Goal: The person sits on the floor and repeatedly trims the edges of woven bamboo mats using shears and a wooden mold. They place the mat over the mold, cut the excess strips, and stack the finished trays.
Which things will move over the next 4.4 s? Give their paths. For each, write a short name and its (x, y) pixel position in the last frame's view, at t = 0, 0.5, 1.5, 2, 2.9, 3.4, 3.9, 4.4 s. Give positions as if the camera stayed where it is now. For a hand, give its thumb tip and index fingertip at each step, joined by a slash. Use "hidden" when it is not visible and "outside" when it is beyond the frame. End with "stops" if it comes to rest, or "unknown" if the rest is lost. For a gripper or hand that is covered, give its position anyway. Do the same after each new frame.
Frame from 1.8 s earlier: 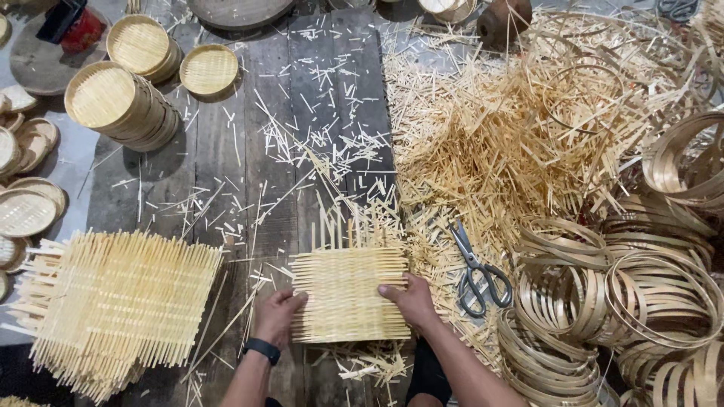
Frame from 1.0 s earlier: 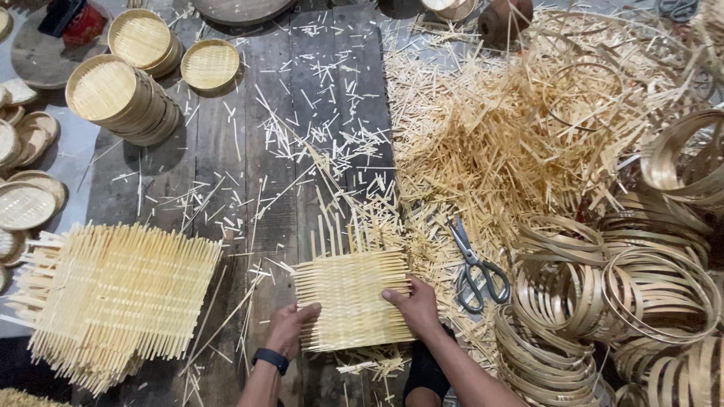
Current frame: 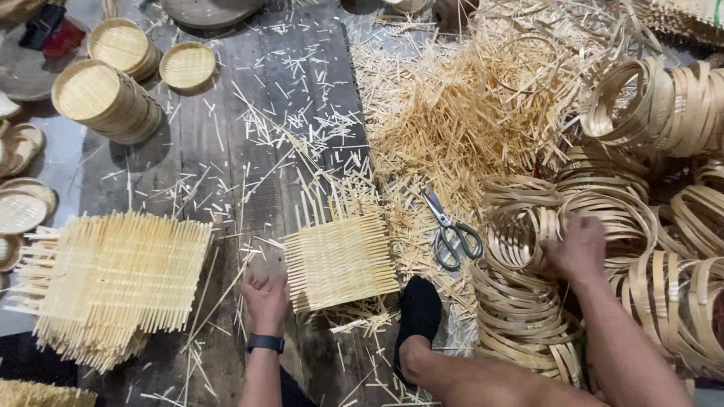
thin bamboo hoop: (609, 226) (618, 209) (547, 179) (375, 231) (357, 289) (377, 280) (343, 251) (335, 258)
left hand: (281, 276)/(251, 272) (262, 278)/(243, 273) (314, 217)/(318, 211) (315, 202)/(334, 212) (301, 220)/(319, 261) (306, 226)/(326, 253) (278, 232)/(282, 249) (276, 237)/(279, 256)
right hand: (543, 242)/(571, 217) (589, 222)/(601, 215) (614, 140)/(614, 163) (420, 159)/(421, 185) (325, 258)/(331, 248) (329, 245)/(333, 243) (369, 206)/(362, 224) (371, 215)/(387, 236)

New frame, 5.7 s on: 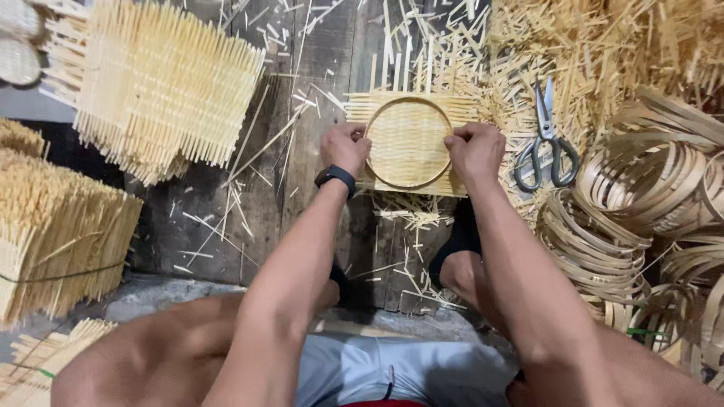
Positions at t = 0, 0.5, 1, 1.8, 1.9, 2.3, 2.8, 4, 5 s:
square woven bamboo mat: (409, 144) (409, 144) (409, 144) (443, 135) (441, 142) (451, 124) (438, 144) (437, 116) (445, 134)
thin bamboo hoop: (408, 142) (411, 156) (408, 169) (428, 150) (428, 150) (434, 137) hidden hidden hidden
metal shears with dark handles: (546, 138) (546, 138) (546, 138) (546, 138) (546, 138) (546, 138) (555, 139) (487, 167) (494, 150)
left hand: (363, 142)/(363, 132) (368, 149)/(361, 142) (371, 147)/(362, 143) (419, 104)/(418, 108) (420, 105)/(415, 110) (432, 113)/(421, 99) (393, 178)/(400, 170) (443, 158)/(419, 112) (444, 172)/(452, 132)
right hand: (448, 140)/(453, 137) (450, 151)/(455, 148) (444, 157)/(458, 144) (433, 113)/(436, 100) (435, 104)/(432, 105) (482, 84)/(471, 84) (530, 181)/(550, 172) (470, 177)/(476, 190) (490, 167)/(517, 155)

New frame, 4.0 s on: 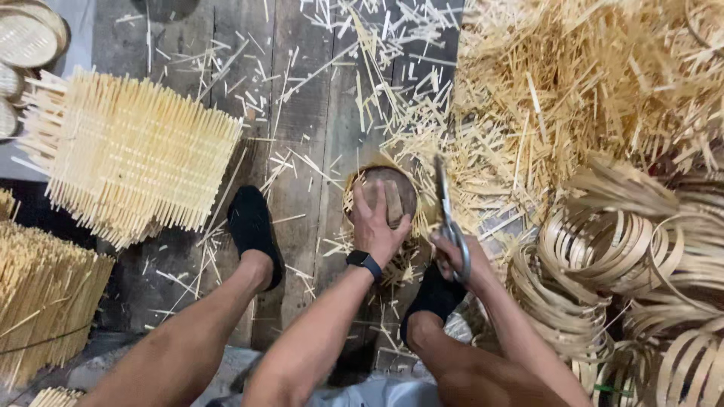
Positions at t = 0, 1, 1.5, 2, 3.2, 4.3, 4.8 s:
square woven bamboo mat: (381, 201) (389, 208) (391, 209) (393, 208) (390, 217) (390, 232) (404, 241)
metal shears with dark handles: (449, 226) (458, 205) (450, 201) (453, 200) (459, 207) (498, 208) (506, 202)
round wooden mold: (384, 198) (389, 208) (391, 207) (393, 206) (390, 214) (390, 231) (403, 239)
left hand: (406, 218)/(381, 177) (407, 232)/(412, 195) (404, 226)/(412, 187) (409, 237)/(409, 192) (390, 237)/(416, 199) (393, 194)/(383, 184) (404, 200)/(398, 194)
right hand: (434, 236)/(441, 246) (455, 222)/(481, 210) (459, 218)/(476, 209) (462, 215)/(480, 209) (464, 215)/(479, 207) (486, 225)/(526, 210) (434, 223)/(432, 224)

